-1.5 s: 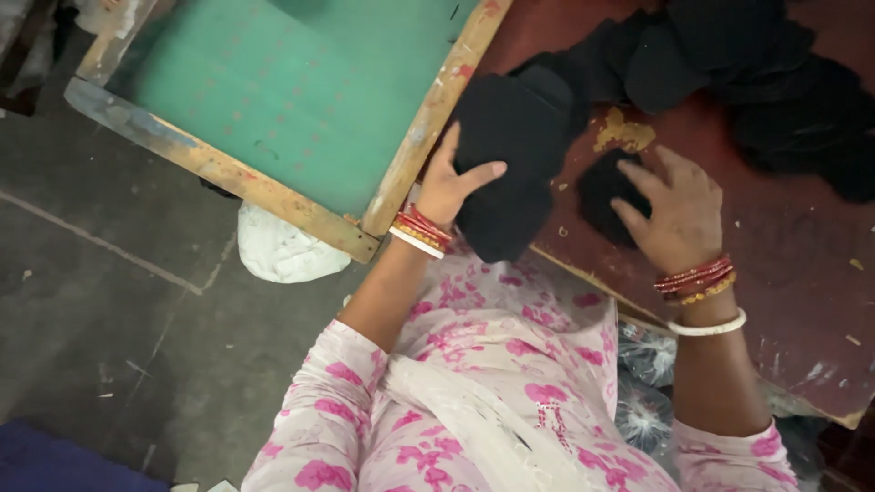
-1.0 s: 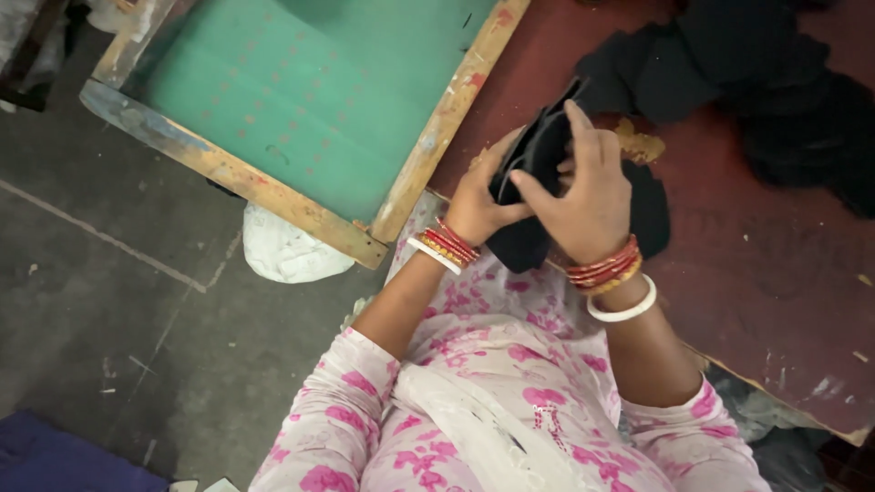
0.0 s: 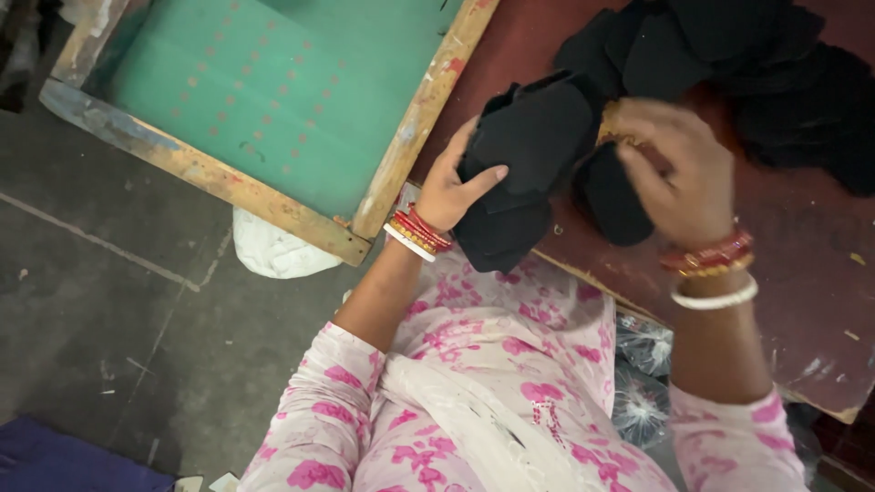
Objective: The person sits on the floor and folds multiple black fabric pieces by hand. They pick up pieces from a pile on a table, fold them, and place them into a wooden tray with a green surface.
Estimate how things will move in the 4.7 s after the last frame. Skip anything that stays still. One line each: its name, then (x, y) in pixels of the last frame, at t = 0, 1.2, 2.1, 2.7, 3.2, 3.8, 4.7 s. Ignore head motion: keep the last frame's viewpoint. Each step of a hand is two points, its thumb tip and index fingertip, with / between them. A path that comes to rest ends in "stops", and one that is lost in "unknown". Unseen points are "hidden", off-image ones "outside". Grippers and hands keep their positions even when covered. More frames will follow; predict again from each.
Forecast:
handful of black fabric pieces: (522, 164) (514, 168) (526, 166) (521, 160) (520, 183) (521, 181) (528, 191)
left hand: (502, 172)/(483, 114) (496, 164)/(453, 99) (499, 157)/(491, 176) (494, 158)/(501, 150) (499, 164)/(494, 179) (499, 166)/(480, 181) (520, 212)/(519, 141)
right hand: (623, 148)/(620, 124) (611, 123)/(666, 41) (553, 144)/(584, 116) (642, 173)/(679, 127) (563, 156)/(582, 143) (646, 177)/(649, 158) (560, 180)/(584, 148)

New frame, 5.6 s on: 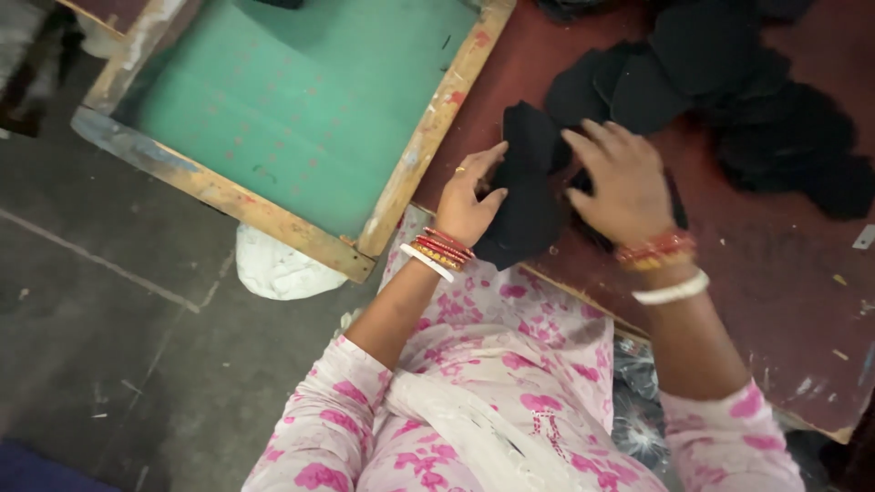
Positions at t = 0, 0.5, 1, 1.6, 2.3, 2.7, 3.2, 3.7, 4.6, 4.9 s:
handful of black fabric pieces: (522, 189) (518, 198) (516, 179) (530, 205) (534, 186) hidden hidden hidden hidden hidden
stack of black fabric pieces: (642, 192) (642, 192) (642, 192) (642, 192) (642, 192) (642, 192) (642, 192) (632, 202) (617, 212) (616, 197)
left hand: (503, 193)/(502, 141) (498, 186)/(497, 150) (499, 200)/(490, 143) (519, 222)/(525, 173) (495, 199)/(499, 147) (497, 207)/(496, 150) (572, 214)/(547, 170) (573, 217)/(536, 159) (573, 229)/(555, 134) (568, 214)/(554, 123)
right hand: (571, 193)/(570, 134) (648, 155)/(648, 137) (688, 196)/(696, 175) (547, 184)/(544, 136) (674, 220)/(707, 194) (608, 204)/(611, 182) (678, 178)/(702, 158) (602, 211)/(668, 145) (571, 230)/(619, 149) (574, 209)/(615, 144)

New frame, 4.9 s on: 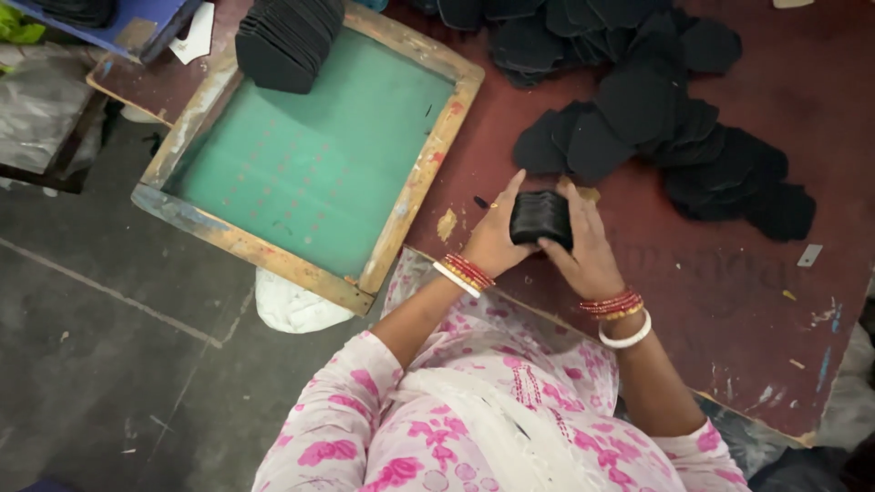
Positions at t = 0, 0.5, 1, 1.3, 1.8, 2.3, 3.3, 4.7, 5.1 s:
stack of black fabric pieces: (541, 219) (444, 192) (276, 118) (266, 111) (298, 72) stops
few black fabric pieces: hidden hidden hidden hidden hidden hidden (511, 202) (504, 285) (542, 270)
left hand: (537, 247)/(518, 168) (485, 237)/(450, 164) (326, 321)/(280, 307) (326, 328)/(285, 313) (342, 322)/(303, 304) (336, 341)/(300, 326) (479, 256)/(498, 233) (475, 299)/(482, 288) (477, 311)/(469, 274)
right hand: (540, 242)/(570, 183) (513, 219)/(517, 162) (348, 142)/(355, 96) (357, 139)/(368, 82) (373, 122)/(401, 66) (496, 18)/outside (558, 216)/(541, 191) (536, 297)/(539, 275) (564, 280)/(578, 246)

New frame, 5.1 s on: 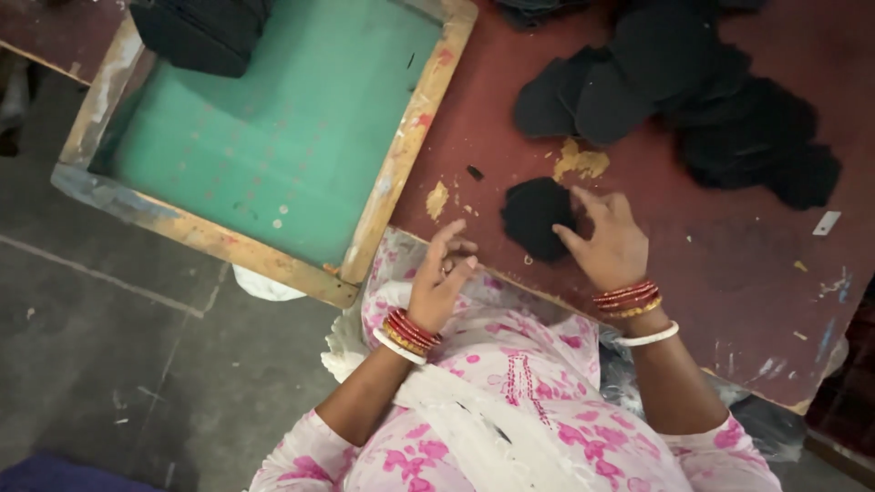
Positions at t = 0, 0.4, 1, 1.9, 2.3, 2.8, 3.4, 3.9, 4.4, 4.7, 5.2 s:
small bunch of black fabric pieces: (558, 98) (558, 98) (571, 92) (503, 204) (493, 213) (482, 213) (481, 212) (499, 215) hidden hidden hidden
black fabric piece: hidden hidden hidden (611, 44) (611, 44) (611, 44) (611, 44) (611, 44) (611, 44) (611, 44) (614, 107)
left hand: (469, 263)/(459, 224) (489, 273)/(483, 234) (500, 279)/(500, 247) (492, 226)/(496, 198) (498, 247)/(494, 217) (485, 234)/(490, 209) (480, 227)/(491, 214) (490, 238)/(503, 226) (478, 252)/(479, 224) (489, 259)/(497, 241) (483, 262)/(492, 253)
right hand: (560, 227)/(577, 189) (574, 139)/(572, 78) (571, 96)/(591, 75) (570, 218)/(579, 200) (515, 263)/(522, 221) (692, 177)/(693, 186) (600, 209)/(601, 191) (578, 211)/(592, 184) (585, 209)/(594, 170) (640, 85)/(637, 38) (666, 136)/(678, 119)

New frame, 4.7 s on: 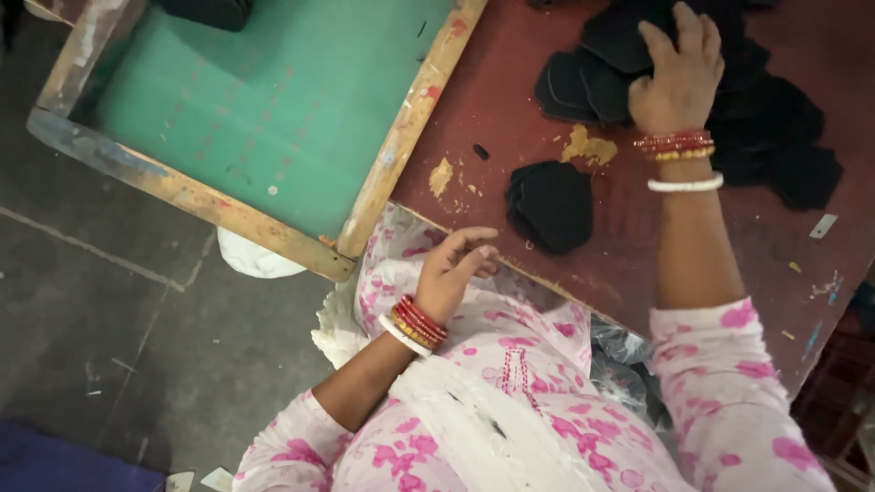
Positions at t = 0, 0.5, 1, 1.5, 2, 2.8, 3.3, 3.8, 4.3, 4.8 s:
black fabric piece: (622, 37) (624, 99) (627, 162) (552, 206) (552, 206) hidden hidden hidden hidden hidden
thin bunch of black fabric pieces: (612, 90) (612, 90) (612, 90) (612, 90) (621, 90) (521, 216) (494, 200) (499, 194) (565, 203) hidden
small pile of black fabric pieces: (563, 85) (563, 85) (563, 85) (563, 85) (563, 85) (563, 85) (563, 85) (563, 85) (563, 85) (577, 70)
left hand: (483, 250)/(493, 232) (477, 253)/(487, 243) (486, 258)/(496, 248) (477, 257)/(487, 249) (479, 261)/(489, 251) (489, 236)/(504, 220) (457, 226)/(475, 214) (461, 223)/(473, 217) (486, 245)/(490, 229) (481, 243)/(487, 231)
right hand: (649, 74)/(650, 23) (673, 131)/(687, 114) (647, 201)/(681, 171) (589, 237)/(599, 212) (635, 109)/(681, 90) (550, 233)/(586, 204) (621, 205)/(631, 198) (573, 222)/(581, 213) (591, 189)/(601, 164) (561, 110)/(574, 66)

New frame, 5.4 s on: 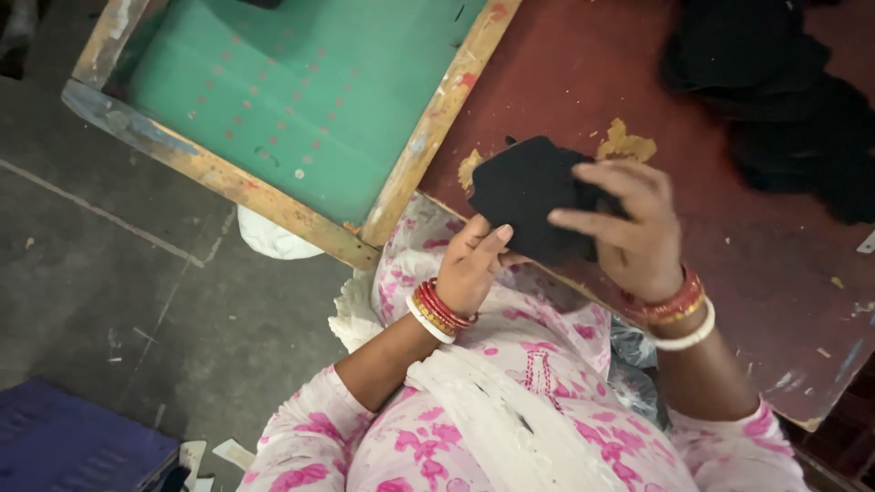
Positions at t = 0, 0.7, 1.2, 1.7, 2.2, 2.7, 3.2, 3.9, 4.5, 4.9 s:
small pile of black fabric pieces: (533, 195) (540, 213) (570, 249) (602, 208) hidden hidden hidden hidden hidden hidden
large bunch of black fabric pieces: (736, 45) (736, 45) (736, 45) (736, 45) (714, 51) (618, 30) (553, 135) (522, 180) (502, 181) (532, 193)
left hand: (501, 229)/(520, 210) (501, 233)/(516, 212) (506, 267)/(534, 256) (522, 254)/(534, 238) (530, 268)/(524, 268) (535, 261)/(533, 255) (522, 185)/(505, 137) (514, 225)/(514, 187) (475, 211)/(489, 193) (509, 234)/(510, 195)
right hand: (599, 213)/(557, 212) (660, 200)/(674, 214) (630, 226)/(617, 210) (645, 203)/(676, 169) (705, 60)/outside (642, 62)/(672, 18) (578, 163)/(574, 124) (550, 217)/(570, 142) (708, 247)/(701, 240) (588, 231)/(597, 201)

